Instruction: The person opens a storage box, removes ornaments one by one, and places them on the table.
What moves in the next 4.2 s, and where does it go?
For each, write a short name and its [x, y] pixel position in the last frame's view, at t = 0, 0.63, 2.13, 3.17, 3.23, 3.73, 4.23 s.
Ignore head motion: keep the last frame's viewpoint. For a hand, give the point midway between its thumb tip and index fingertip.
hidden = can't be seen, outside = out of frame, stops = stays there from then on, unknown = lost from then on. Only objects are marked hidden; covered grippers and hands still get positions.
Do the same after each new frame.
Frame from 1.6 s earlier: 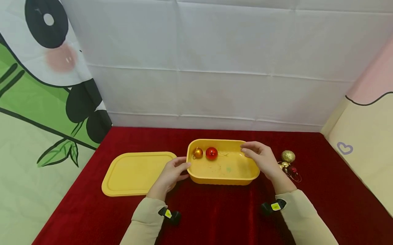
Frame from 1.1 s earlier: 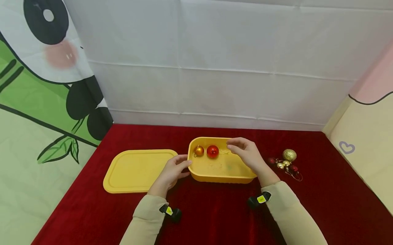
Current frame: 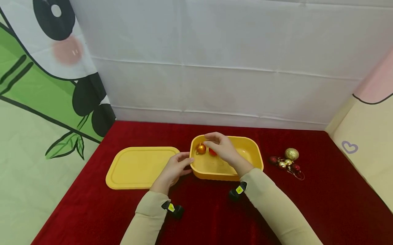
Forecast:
shiny orange-gold ball ornament: [201, 148] [200, 147] [199, 164] [208, 154] [209, 153] [219, 152] [229, 153]
right hand: [199, 139] [194, 144] [191, 161] [200, 152] [201, 152] [211, 151] [221, 151]

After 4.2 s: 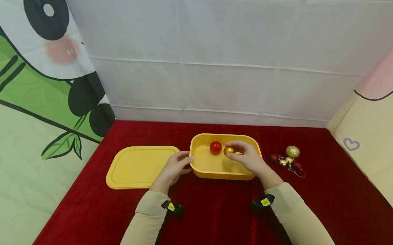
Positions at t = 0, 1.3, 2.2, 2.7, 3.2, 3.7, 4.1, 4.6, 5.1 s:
shiny orange-gold ball ornament: [228, 152] [272, 155] [275, 164] [274, 164] [271, 168] stops
right hand: [221, 150] [260, 151] [267, 160] [267, 162] [267, 160] [262, 153] [256, 149] [243, 146] [228, 145]

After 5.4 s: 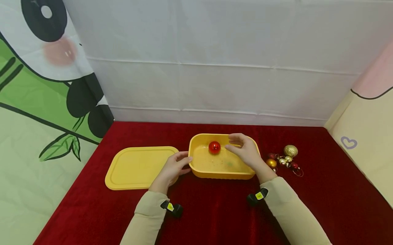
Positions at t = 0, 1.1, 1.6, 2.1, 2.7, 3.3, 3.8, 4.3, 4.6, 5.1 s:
large shiny red ball ornament: [214, 148] [214, 148] [214, 149] [214, 149] [216, 147] [222, 146] [227, 148] [234, 150] [241, 150] [252, 149]
right hand: [221, 141] [205, 144] [205, 148] [205, 148] [207, 146] [211, 145] [216, 148] [222, 149] [226, 148] [237, 147]

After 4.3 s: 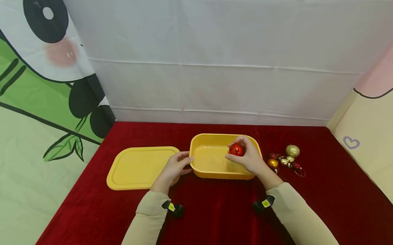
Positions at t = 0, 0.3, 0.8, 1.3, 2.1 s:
large shiny red ball ornament: [236, 150] [243, 150] [254, 150] [267, 150] [292, 158]
right hand: [224, 149] [228, 149] [239, 148] [252, 146] [276, 153]

